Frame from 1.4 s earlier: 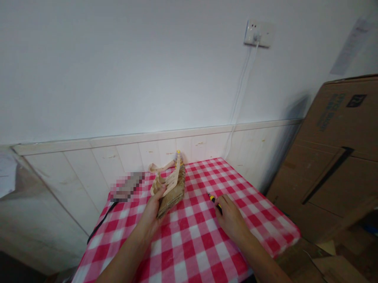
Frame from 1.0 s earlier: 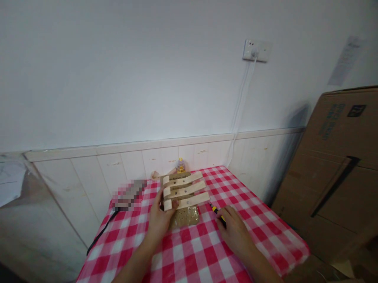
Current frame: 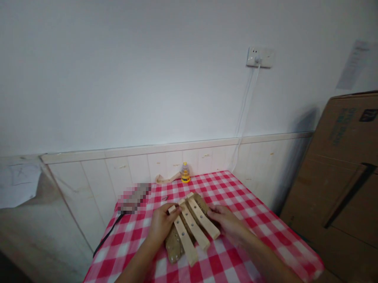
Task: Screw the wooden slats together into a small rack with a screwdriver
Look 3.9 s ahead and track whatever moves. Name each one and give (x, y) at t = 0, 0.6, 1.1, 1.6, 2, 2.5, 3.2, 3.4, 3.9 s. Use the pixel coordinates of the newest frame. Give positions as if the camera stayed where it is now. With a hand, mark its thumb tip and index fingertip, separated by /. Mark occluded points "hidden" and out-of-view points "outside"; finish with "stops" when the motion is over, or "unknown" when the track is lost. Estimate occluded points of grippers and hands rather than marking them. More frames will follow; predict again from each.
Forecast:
taped board with wooden slats attached: (190, 227) (192, 221) (193, 216) stops
black and yellow screwdriver: hidden (223, 217) (224, 218) (224, 220) (223, 201) (207, 191) stops
curved wooden slat: (168, 180) (168, 180) (168, 180) (168, 180) (168, 180) (168, 180) (168, 181) (167, 181) (160, 179)
left hand: (181, 207)/(180, 207) (177, 204)/(177, 204) (178, 203)/(178, 208) (178, 202)/(179, 209) (178, 203)/(179, 206) (170, 203)/(172, 201) unknown
right hand: (205, 211)/(202, 210) (219, 215)/(215, 209) unknown

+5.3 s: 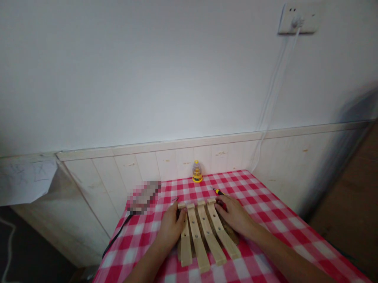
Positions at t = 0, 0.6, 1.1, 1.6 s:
taped board with wooden slats attached: (209, 231) (201, 222) (203, 224) (205, 223)
curved wooden slat: (185, 237) (189, 227) (195, 229) (199, 232)
left hand: (185, 207)/(186, 206) (176, 204)/(174, 212) (179, 208)/(177, 215) (183, 211)/(185, 211)
right hand: (216, 203)/(213, 202) (225, 190)/(223, 188) (228, 199)/(224, 193) (209, 268)/(212, 243)

